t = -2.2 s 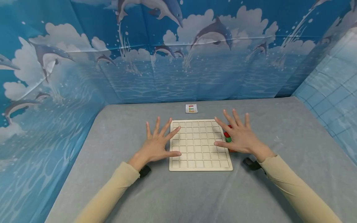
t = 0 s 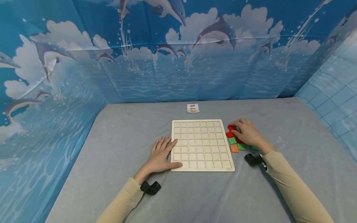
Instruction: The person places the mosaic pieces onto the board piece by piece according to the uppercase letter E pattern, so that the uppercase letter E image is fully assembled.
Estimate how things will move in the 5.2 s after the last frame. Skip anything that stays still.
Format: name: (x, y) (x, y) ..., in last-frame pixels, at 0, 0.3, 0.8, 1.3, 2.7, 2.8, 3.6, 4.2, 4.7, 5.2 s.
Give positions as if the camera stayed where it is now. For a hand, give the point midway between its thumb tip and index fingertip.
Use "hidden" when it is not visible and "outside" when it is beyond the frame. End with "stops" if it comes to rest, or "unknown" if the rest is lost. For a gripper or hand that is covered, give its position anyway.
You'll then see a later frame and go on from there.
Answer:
red square tile: (231, 128) (232, 128) (233, 128) (234, 129) (204, 129) (201, 130) (191, 130) stops
right hand: (236, 129) (236, 129) (237, 129) (238, 130) (211, 129) (208, 129) (198, 129) (198, 129) (198, 130) (200, 133)

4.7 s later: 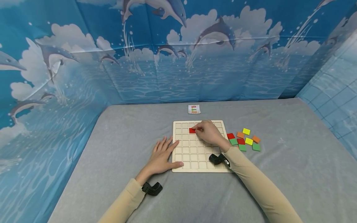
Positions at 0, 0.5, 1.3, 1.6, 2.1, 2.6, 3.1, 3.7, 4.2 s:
red square tile: (231, 136) (231, 136) (231, 136) (231, 136) (231, 135) (231, 136) (232, 135) (228, 133) (211, 132)
right hand: (199, 130) (201, 133) (227, 133) (231, 134) (234, 136) (235, 137) (235, 137) (231, 133) (216, 132)

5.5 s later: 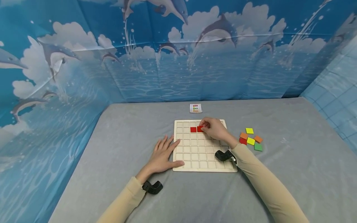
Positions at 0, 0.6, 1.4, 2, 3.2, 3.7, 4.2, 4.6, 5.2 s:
right hand: (206, 128) (206, 128) (206, 129) (208, 131) (243, 139) (246, 142) (246, 142) (245, 142) (249, 136)

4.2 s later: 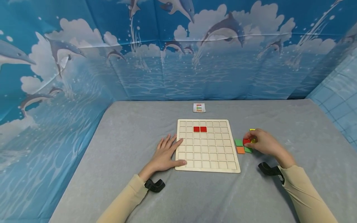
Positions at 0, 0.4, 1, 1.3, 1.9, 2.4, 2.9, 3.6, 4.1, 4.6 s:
red square tile: (247, 141) (247, 140) (250, 136) (254, 134) (229, 136) (216, 130) (212, 129) stops
right hand: (250, 143) (249, 143) (254, 137) (256, 136) (233, 136) (221, 129) (218, 128) (218, 129) (218, 130) (229, 129)

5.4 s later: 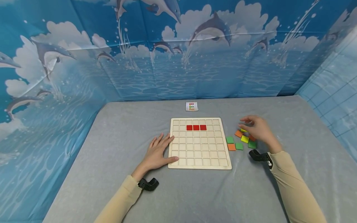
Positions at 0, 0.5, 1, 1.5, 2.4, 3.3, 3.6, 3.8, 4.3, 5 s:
yellow square tile: (244, 130) (244, 130) (244, 128) (245, 128) (228, 128) (195, 132) (191, 133) stops
right hand: (246, 124) (247, 128) (248, 129) (249, 129) (235, 129) (202, 132) (198, 133) stops

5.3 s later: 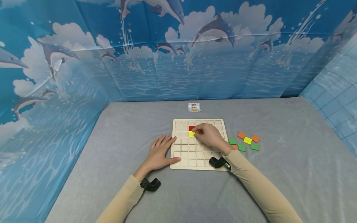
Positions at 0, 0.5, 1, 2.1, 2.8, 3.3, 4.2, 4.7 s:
green square tile: (233, 141) (233, 141) (233, 141) (233, 141) (233, 142) (234, 142) (233, 142) (222, 139)
right hand: (199, 134) (199, 137) (211, 139) (236, 143) (237, 143) (238, 143) (237, 143) (227, 141)

